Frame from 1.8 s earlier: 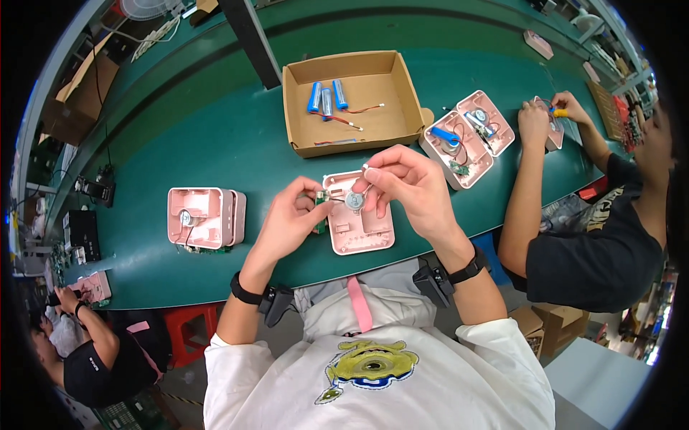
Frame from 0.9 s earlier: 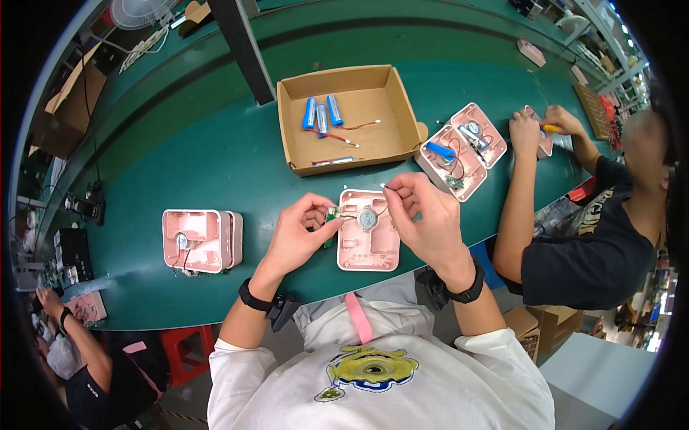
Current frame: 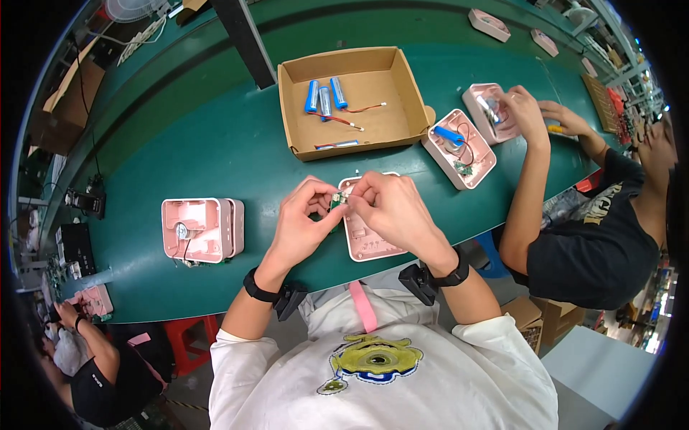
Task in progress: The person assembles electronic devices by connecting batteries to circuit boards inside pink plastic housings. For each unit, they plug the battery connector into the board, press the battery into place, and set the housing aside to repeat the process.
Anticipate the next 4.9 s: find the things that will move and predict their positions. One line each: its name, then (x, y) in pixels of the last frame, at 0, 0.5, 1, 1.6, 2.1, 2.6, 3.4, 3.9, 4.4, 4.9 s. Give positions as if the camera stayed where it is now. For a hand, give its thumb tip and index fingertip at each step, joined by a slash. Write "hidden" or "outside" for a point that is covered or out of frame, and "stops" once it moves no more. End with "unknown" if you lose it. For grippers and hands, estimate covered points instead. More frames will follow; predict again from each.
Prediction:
blue battery with wire lead: (338, 92) (338, 92) (338, 92) (349, 96) (403, 128) (394, 149) (376, 187) hidden hidden hidden
right hand: (357, 199)/(363, 197) (355, 202)/(360, 204) (363, 189)/(366, 182) (375, 98)/(376, 94) (404, 81)/(392, 80) (419, 129)/(411, 120) (384, 160)/(379, 153) (360, 199)/(361, 195) (354, 204)/(357, 201) (353, 206)/(354, 204)

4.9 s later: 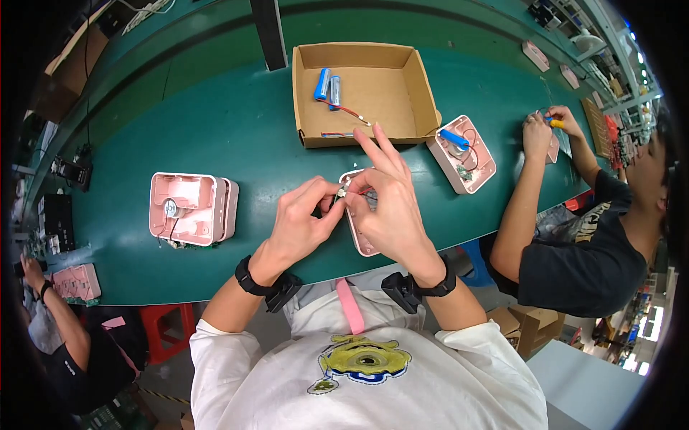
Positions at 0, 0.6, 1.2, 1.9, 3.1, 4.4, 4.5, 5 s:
pink plastic housing: (369, 215) (368, 206) (420, 170) (462, 160) stops
pink plastic housing: (182, 207) (182, 207) (182, 207) (185, 200) (377, 212) stops
blue battery with wire lead: hidden (375, 186) (417, 159) (457, 143) stops
blue battery with wire lead: (322, 84) (322, 84) (322, 84) (322, 84) (450, 109) (422, 211) (419, 217) (420, 221)
small green circuit board: (340, 191) (338, 192) (397, 184) (461, 177) stops
small green circuit board: hidden hidden hidden hidden (318, 227) (324, 182) (329, 176) (335, 175)
left hand: (341, 199)/(339, 190) (344, 201)/(342, 193) (336, 209)/(342, 200) (150, 204)/(148, 201) (311, 199)/(300, 180) (328, 195)/(322, 186) (331, 189)/(327, 179) (339, 185)/(337, 174)
right hand: (355, 198)/(356, 196) (357, 238)/(373, 182) (419, 205)/(429, 160) (403, 180)/(404, 162) (471, 43)/(453, 37) (392, 159)/(367, 155) (395, 160)/(370, 156) (391, 170)/(378, 172)

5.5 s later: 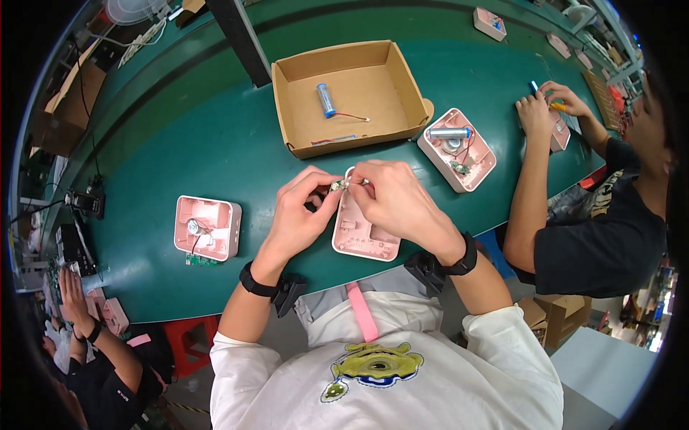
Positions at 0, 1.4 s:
right hand: (358, 184)/(361, 183) (372, 177)/(367, 162)

